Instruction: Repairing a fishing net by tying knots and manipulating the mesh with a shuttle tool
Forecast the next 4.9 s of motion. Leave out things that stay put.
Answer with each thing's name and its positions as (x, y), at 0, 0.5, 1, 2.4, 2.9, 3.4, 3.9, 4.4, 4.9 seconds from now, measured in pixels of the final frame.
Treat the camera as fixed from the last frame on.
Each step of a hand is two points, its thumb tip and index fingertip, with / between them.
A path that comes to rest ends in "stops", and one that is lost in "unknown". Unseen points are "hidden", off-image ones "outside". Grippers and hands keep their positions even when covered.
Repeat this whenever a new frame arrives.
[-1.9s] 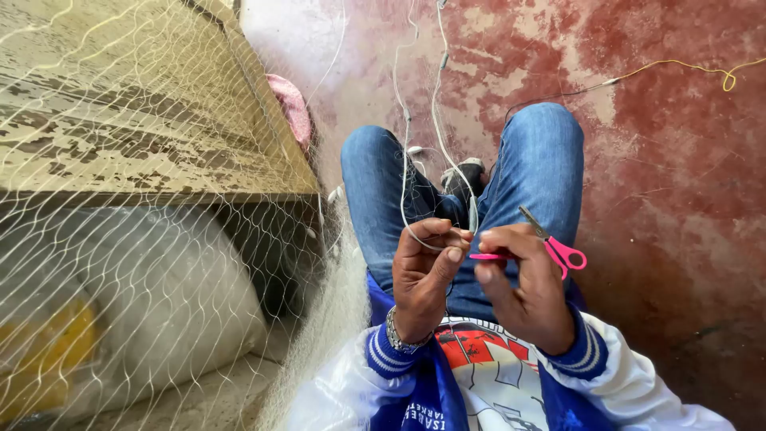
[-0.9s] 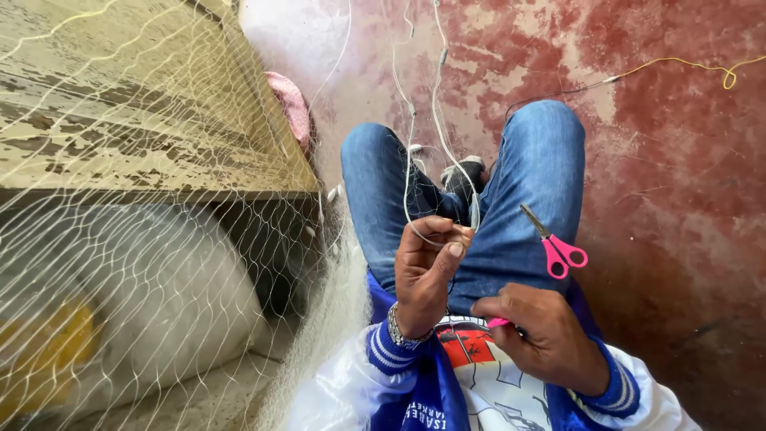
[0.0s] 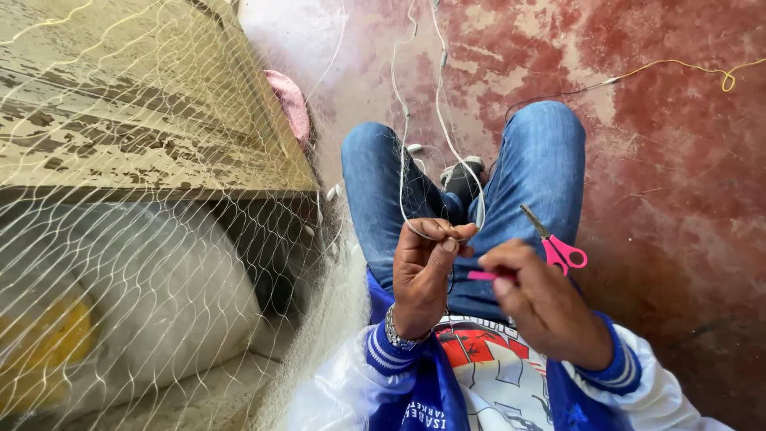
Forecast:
pink netting shuttle: (483, 275) (442, 422) (426, 424) (469, 378) (504, 297) (525, 325) (515, 259) (449, 209) (468, 213)
fishing net with white weighted rope: (452, 237) (456, 230) (453, 229) (455, 232) (453, 235) (455, 242) (446, 251) stops
left hand: (452, 243)/(442, 236) (471, 255)/(443, 227) (465, 244)/(440, 229) (449, 243)/(442, 229) (450, 245)/(438, 231) (464, 253)/(443, 247) (430, 255)/(421, 244) (460, 260)/(434, 270) (461, 258)/(433, 271)
right hand: (500, 284)/(485, 263) (462, 406)/(440, 404) (435, 418)/(425, 418) (449, 409)/(445, 404) (499, 315)/(468, 295) (493, 337)/(471, 312) (509, 271)/(504, 232) (466, 214)/(458, 208) (476, 227)/(480, 185)

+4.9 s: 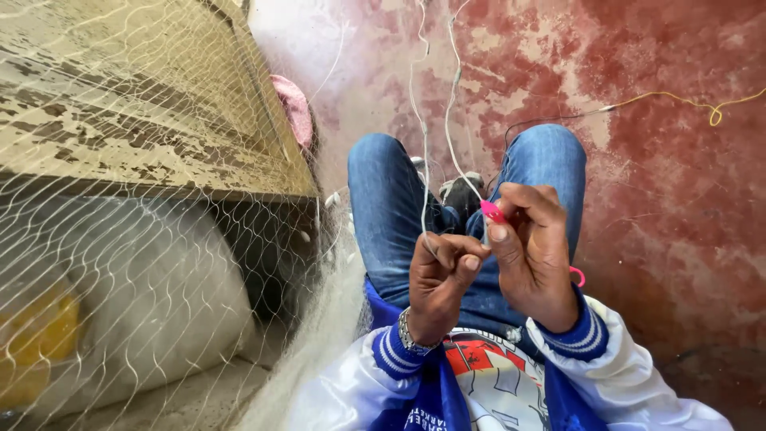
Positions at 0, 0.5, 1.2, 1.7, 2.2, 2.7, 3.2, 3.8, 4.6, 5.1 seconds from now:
pink netting shuttle: (492, 212) outside (468, 343) (474, 243) (563, 381) (519, 387) (569, 408) (468, 230) (663, 287) (673, 343)
fishing net with white weighted rope: (460, 254) (443, 241) (443, 248) (438, 253) (431, 243) (438, 245) (440, 252) (429, 251) stops
left hand: (475, 258)/(447, 269) (446, 249)/(429, 240) (456, 258)/(433, 248) (437, 258)/(426, 244) (429, 245)/(417, 242) (444, 250)/(423, 245) (460, 256)/(426, 245) (418, 225)/(415, 245) (445, 253)/(417, 250) (434, 244)/(414, 247)
right hand: (498, 225)/(505, 186) outside (474, 341)/(454, 343) (476, 245)/(474, 220) (585, 411)/(570, 406) (510, 386)/(496, 379) (566, 419)/(556, 422) (459, 232)/(443, 215) (741, 343)/(691, 282) (735, 355)/(687, 332)

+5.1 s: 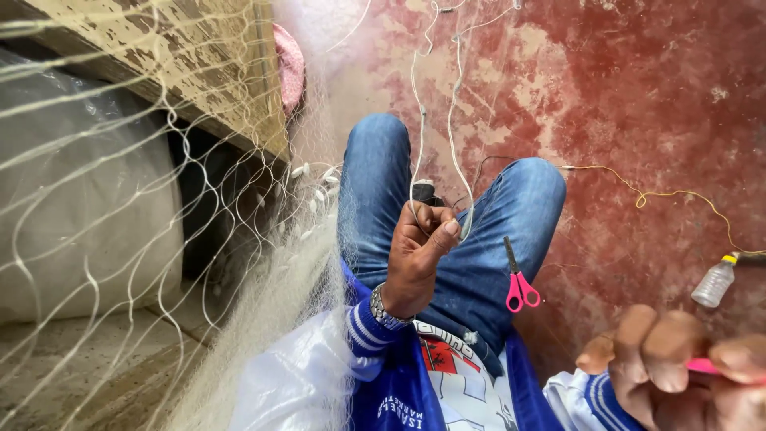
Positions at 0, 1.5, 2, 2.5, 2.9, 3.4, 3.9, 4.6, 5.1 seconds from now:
pink netting shuttle: (704, 366) (464, 241) (470, 366) (487, 222) (452, 303) (627, 377) (613, 351) (695, 395) (637, 369)
fishing net with white weighted rope: (443, 232) (454, 231) (441, 232) (448, 237) (449, 241) (448, 236) (460, 245) (462, 246) (468, 257)
left hand: (454, 231)/(428, 229) (460, 231)/(444, 229) (449, 222)/(428, 220) (449, 230)/(429, 230) (455, 232)/(429, 225) (452, 236)/(430, 227) (460, 239)/(443, 230) (470, 250)/(447, 237) (492, 276)/(458, 253)
right hand: (754, 385)/(731, 359) (463, 246)/(457, 221) (438, 382)/(428, 383) (494, 223)/(488, 207) (456, 310)/(431, 290) (618, 392)/(609, 358) (612, 363)/(596, 336) (711, 411)/(685, 389) (644, 378)/(622, 371)

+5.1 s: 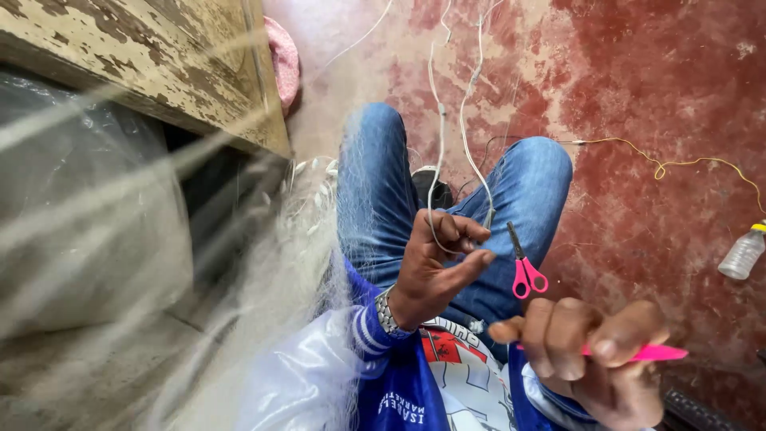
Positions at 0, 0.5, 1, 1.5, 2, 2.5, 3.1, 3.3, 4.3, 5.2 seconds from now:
pink netting shuttle: (622, 352) (503, 233) (481, 241) (479, 255) (497, 280) (678, 409) (542, 374) (527, 279) (459, 267) (485, 279)
pink-handled scissors: (523, 265) (523, 265) (523, 265) (523, 265) (523, 265) (523, 265) (523, 265) (523, 265) (541, 246) (552, 249)
fishing net with white weighted rope: (460, 244) (452, 243) (456, 247) (474, 244) (483, 235) (462, 237) (472, 249) (478, 240) (478, 239) (497, 235)
left hand: (485, 262)/(449, 241) (450, 226)/(436, 223) (459, 226)/(442, 226) (483, 233)/(467, 227) (489, 225)/(472, 223) (466, 223)/(448, 220) (483, 241)/(454, 231) (485, 251)/(474, 238) (455, 226)/(459, 229) (484, 246)/(478, 247)
right hand: (630, 362)/(607, 356) (503, 235)/(502, 217) (502, 237)/(493, 236) (496, 251)/(493, 252) (484, 301)/(479, 293) (690, 425)/(677, 401) (550, 380)/(522, 375) (525, 291)/(540, 267) (533, 248)/(530, 243) (522, 239)/(523, 231)

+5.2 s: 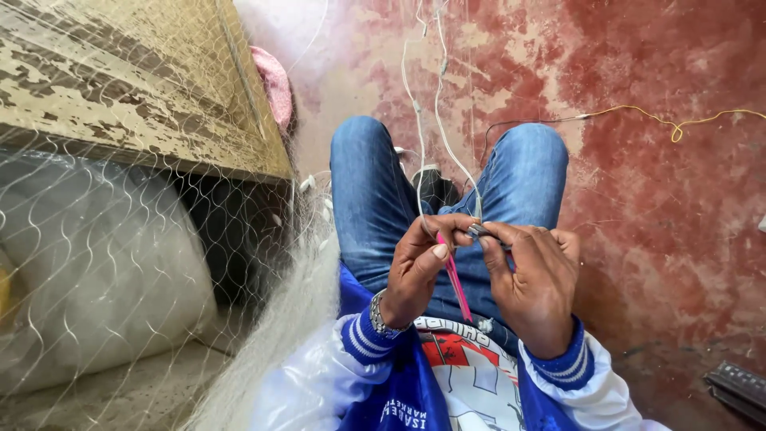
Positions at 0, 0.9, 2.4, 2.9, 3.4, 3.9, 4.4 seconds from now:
pink netting shuttle: (454, 278) (459, 255) (506, 156) (394, 223) (380, 214) (387, 222) (391, 224)
pink-handled scissors: (493, 242) (527, 269) outside outside outside outside outside
fishing net with white weighted rope: (460, 232) (468, 215) (628, 237) (618, 196) (639, 202) (652, 201) (655, 207)
left hand: (446, 245)/(445, 247) (453, 233)/(459, 224) (488, 105)/(513, 94) (365, 180)/(383, 170) (363, 188)/(375, 185) (370, 193)/(380, 194) (375, 192)/(387, 194)
right hand: (480, 234)/(481, 225) (469, 263)/(458, 252) (750, 352)/(735, 325) (714, 247)/(718, 226) (736, 273)/(757, 256) (739, 278)/(761, 263) (747, 277)/outside

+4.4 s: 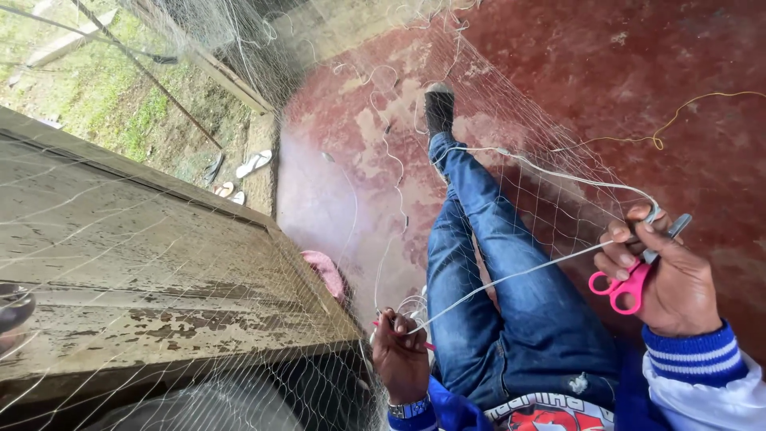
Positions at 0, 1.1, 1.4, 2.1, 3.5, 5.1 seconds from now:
pink netting shuttle: (405, 335) (408, 335) (409, 336) (417, 322) (359, 351) (484, 171)
pink-handled scissors: (638, 271) (641, 269) (643, 270) (641, 282) (739, 211) (635, 230)
fishing net with white weighted rope: (551, 221) (550, 216) (545, 216) (560, 219) (580, 170) (545, 117)
left hand: (381, 317)/(389, 314) (387, 316)/(391, 312) (386, 317)/(392, 313) (382, 301)/(388, 297) (318, 344)/(324, 339) (447, 147)/(496, 126)
right hand: (642, 230)/(641, 216) (647, 227)/(644, 214) (646, 229)/(642, 212) (643, 244)/(646, 226) outside (662, 175)/(669, 192)

